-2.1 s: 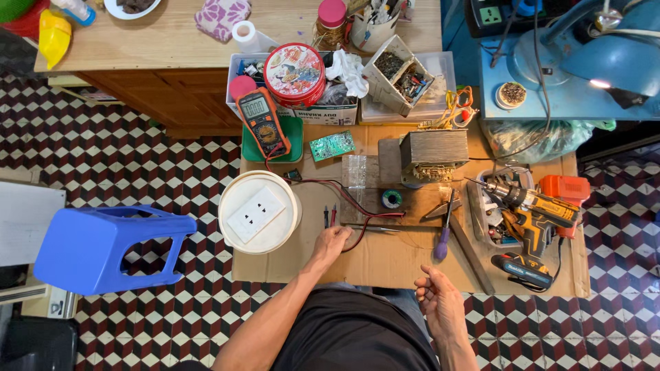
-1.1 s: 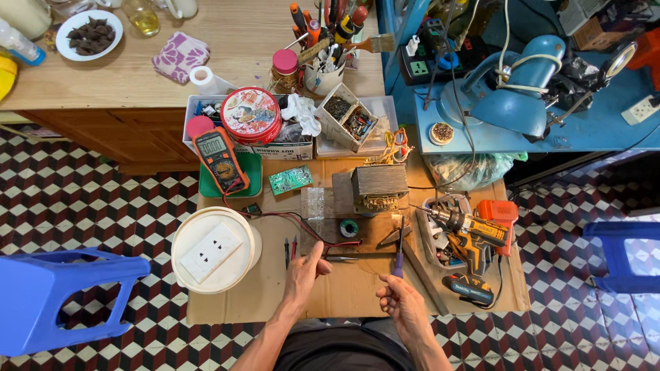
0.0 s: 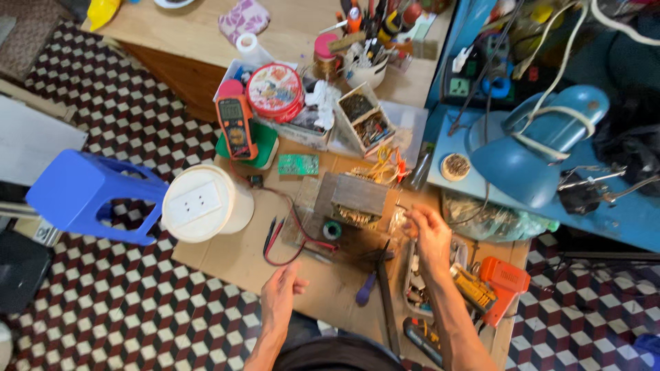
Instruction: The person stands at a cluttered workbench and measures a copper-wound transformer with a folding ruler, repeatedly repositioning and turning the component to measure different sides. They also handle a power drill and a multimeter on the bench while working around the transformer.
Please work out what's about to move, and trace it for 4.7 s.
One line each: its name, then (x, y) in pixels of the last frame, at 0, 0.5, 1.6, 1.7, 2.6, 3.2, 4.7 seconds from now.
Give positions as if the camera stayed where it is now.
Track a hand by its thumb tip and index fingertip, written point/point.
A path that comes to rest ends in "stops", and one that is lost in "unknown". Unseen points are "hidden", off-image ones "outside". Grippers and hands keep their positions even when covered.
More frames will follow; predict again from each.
white plug on black cord: (461, 60) (461, 60) (493, 70) (482, 100) hidden hidden hidden
red alligator clip lead: (401, 168) (401, 168) (401, 168) (401, 168) (401, 168) (401, 168) (417, 179)
left hand: (292, 266)/(300, 270) (428, 93)/(425, 83) (498, 86)/(482, 71) (482, 111)/(466, 98) (481, 364)/(461, 342) outside (364, 188)/(348, 192)
right hand: (415, 212)/(411, 208) (451, 250)/(446, 243) (425, 307)/(422, 301) (425, 303)/(422, 297) (393, 286)/(394, 288) (379, 272)/(377, 274) (411, 192)/(415, 187)

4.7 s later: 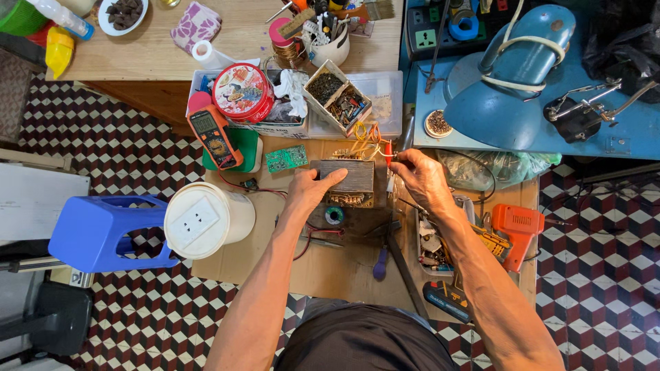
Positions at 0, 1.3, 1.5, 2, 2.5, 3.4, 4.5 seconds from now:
red alligator clip lead: (389, 153) (388, 155) (388, 154) (394, 155) (392, 152) (394, 154) (403, 169)
right hand: (392, 165)/(396, 159) (389, 173)/(394, 171) (388, 173)/(396, 172) (401, 169)/(405, 169) (401, 161)/(389, 156) (389, 158)/(388, 159) (399, 176)/(405, 171)

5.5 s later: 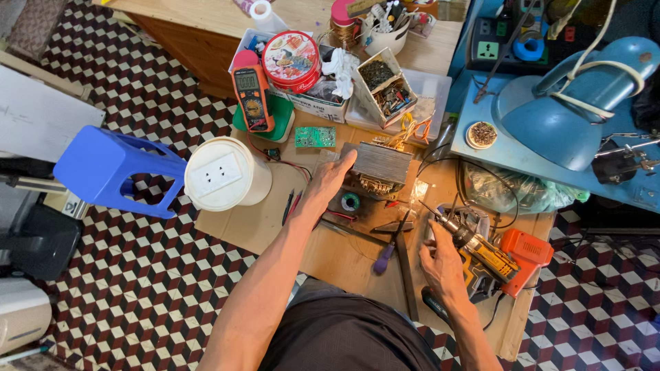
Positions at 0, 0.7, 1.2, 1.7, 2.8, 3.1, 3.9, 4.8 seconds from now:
left hand: (353, 155)/(354, 170) (355, 176)/(368, 174) (361, 184)/(374, 180) (352, 209)/(361, 201) (311, 213)/(314, 228) (317, 208)/(318, 216) (317, 105)/(322, 97) outside
right hand: (425, 245)/(432, 221) (393, 300)/(410, 282) (364, 314)/(381, 301) (356, 302)/(372, 290) (352, 309)/(367, 298) (351, 312)/(366, 301) (394, 242)/(397, 244) (405, 211)/(405, 209)

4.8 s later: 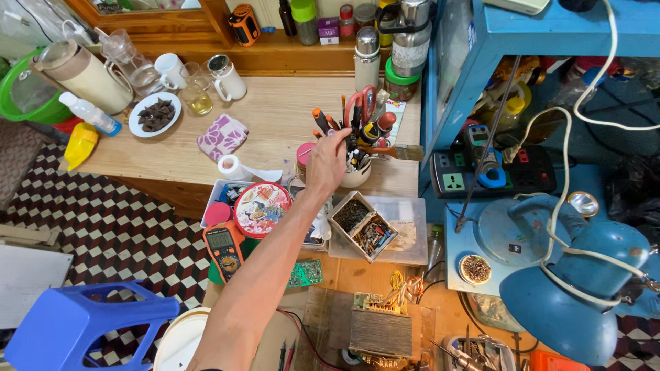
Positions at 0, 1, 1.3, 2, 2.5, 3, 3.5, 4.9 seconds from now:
left hand: (343, 144)/(347, 131) (333, 158)/(333, 165) (351, 176)/(346, 166) (326, 127)/(325, 121) (329, 140)/(323, 139) (349, 159)/(335, 158) (384, 173)/(374, 168) (382, 207)/(371, 183)
right hand: (408, 335)/(408, 330) (378, 333)/(375, 321) (366, 339)/(362, 321) (348, 308)/(360, 297) (360, 178)/(388, 163) (378, 166)/(390, 140) (391, 151)/(392, 130) (406, 153)/(398, 127)

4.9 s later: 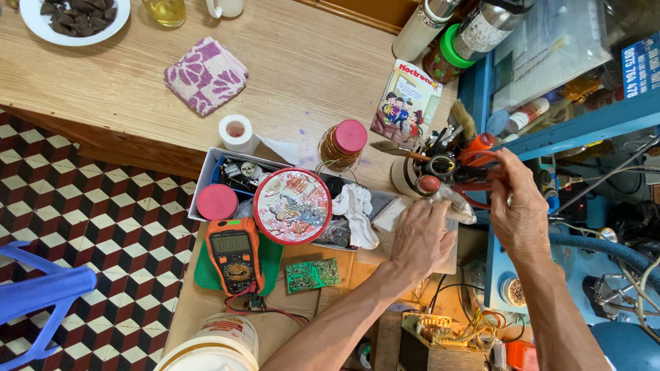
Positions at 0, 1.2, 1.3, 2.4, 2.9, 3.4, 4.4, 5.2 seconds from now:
numbered metal ruler: hidden hidden hidden hidden hidden hidden outside (481, 369)
white cup full of tools: (419, 173) (417, 161) (416, 158) (427, 180) stops
left hand: (451, 234)/(446, 206) (424, 188)/(426, 168) (425, 191)/(430, 171) unknown
right hand: (498, 183)/(501, 152) (497, 168)/(492, 144) (503, 167)/(497, 140) outside outside outside outside outside/(467, 340)

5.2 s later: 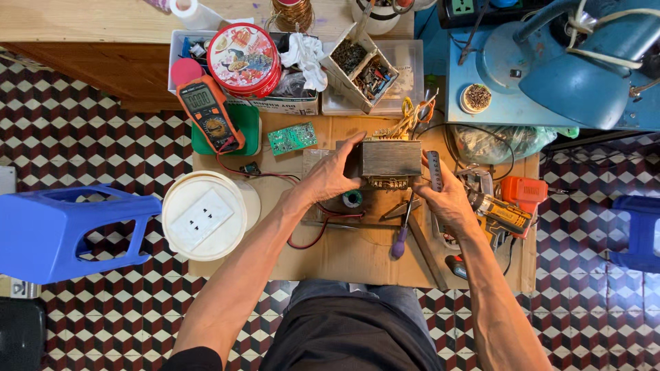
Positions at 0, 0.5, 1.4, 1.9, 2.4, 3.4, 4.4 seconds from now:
numbered metal ruler: (435, 171) (427, 172) (439, 208) (451, 166) (439, 151) (442, 161) (440, 174)
left hand: (360, 184)/(360, 133) (358, 183)/(355, 143) (358, 149)/(361, 175) (368, 165)/(360, 152) (360, 160)/(353, 140) (361, 169)/(355, 144) (363, 171)/(354, 149)
right hand: (416, 187)/(423, 152) (419, 187)/(419, 148) (418, 157)/(424, 180) (429, 171)/(432, 177) (413, 158)/(421, 158) (423, 156)/(422, 158) (443, 180)/(438, 178)

